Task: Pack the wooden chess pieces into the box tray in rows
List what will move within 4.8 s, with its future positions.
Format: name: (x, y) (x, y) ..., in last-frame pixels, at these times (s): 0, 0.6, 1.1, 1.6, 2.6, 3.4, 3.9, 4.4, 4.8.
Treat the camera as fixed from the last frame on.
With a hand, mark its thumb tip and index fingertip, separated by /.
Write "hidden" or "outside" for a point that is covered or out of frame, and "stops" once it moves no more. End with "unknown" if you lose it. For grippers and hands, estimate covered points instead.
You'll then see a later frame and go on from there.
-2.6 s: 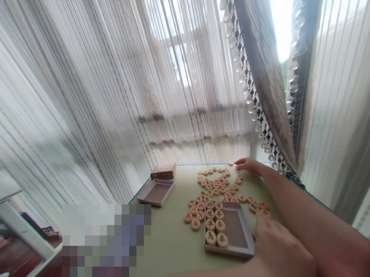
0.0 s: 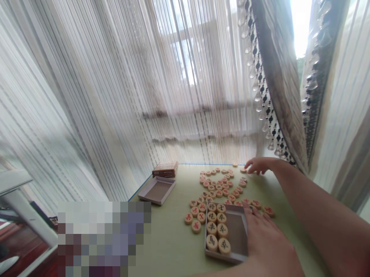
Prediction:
round wooden chess piece: hidden hidden hidden (212, 188) hidden (231, 217) (235, 217) (238, 213) (241, 214)
left hand: (286, 243)/(268, 216) (291, 249)/(271, 218) (288, 246)/(276, 219) (300, 271)/(295, 259) (290, 261)/(284, 241) (198, 178)/(201, 186) (211, 187)/(208, 197) (215, 192)/(210, 203) (219, 195)/(211, 204)

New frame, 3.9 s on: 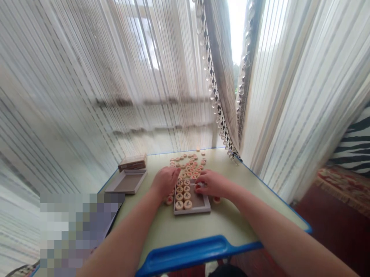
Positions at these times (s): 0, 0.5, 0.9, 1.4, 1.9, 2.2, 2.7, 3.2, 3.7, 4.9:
round wooden chess piece with red character: hidden hidden hidden hidden hidden hidden hidden (204, 166) (200, 179) (200, 186)
left hand: (180, 169)/(178, 178) (183, 172)/(179, 182) (186, 173)/(180, 183) (185, 173)/(179, 183) (176, 167)/(174, 174) (180, 167)/(179, 176) (175, 166)/(174, 174) (173, 165)/(170, 175) (174, 167)/(171, 175) (179, 169)/(173, 178)
right hand: (197, 191)/(195, 186) (199, 188)/(196, 186) (200, 188)/(199, 186) (200, 186)/(199, 185) (205, 168)/(203, 167) (197, 169)/(194, 166) (198, 167)/(195, 165) (202, 170)/(202, 170) (198, 183)/(196, 178) (200, 194)/(197, 191)

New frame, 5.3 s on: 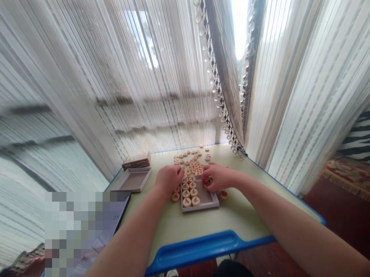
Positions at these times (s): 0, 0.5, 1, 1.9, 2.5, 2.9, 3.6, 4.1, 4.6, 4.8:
left hand: (184, 167)/(179, 176) (182, 166)/(181, 169) (174, 160)/(178, 164) (177, 161)/(180, 170) (179, 162)/(180, 170) (178, 163)/(180, 172) stops
right hand: (208, 188)/(205, 186) (202, 166)/(201, 167) (203, 163)/(203, 168) (202, 164)/(202, 170) (199, 163)/(196, 163) (193, 165)/(194, 158) (195, 164)/(194, 156) (205, 162)/(202, 165) (209, 163)/(205, 163) (215, 159)/(210, 157)

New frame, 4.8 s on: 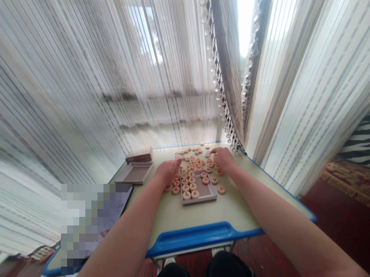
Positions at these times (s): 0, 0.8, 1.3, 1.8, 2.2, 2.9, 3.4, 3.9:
round wooden chess piece with red character: hidden (211, 158) (210, 157) (203, 170) (204, 172) stops
left hand: (181, 160)/(179, 170) (182, 160)/(179, 170) (183, 161)/(178, 172) (183, 161)/(177, 173) (184, 162)/(178, 173) (177, 155)/(182, 165) (173, 153)/(181, 164) (171, 153)/(179, 164)
right hand: (214, 157)/(210, 154) (209, 162)/(209, 162) (209, 160)/(209, 160) (203, 175)/(201, 174) (204, 175)/(203, 173) (205, 158)/(206, 161) (208, 159)/(209, 163) (208, 161)/(210, 164)

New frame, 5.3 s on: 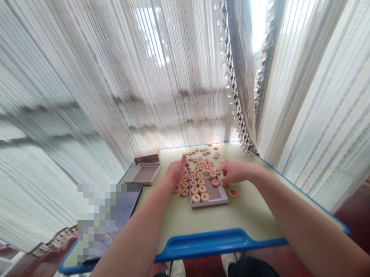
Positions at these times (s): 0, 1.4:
round wooden chess piece with black character: (224, 182) (216, 180)
right hand: (225, 182)/(227, 181) (220, 185)/(215, 180)

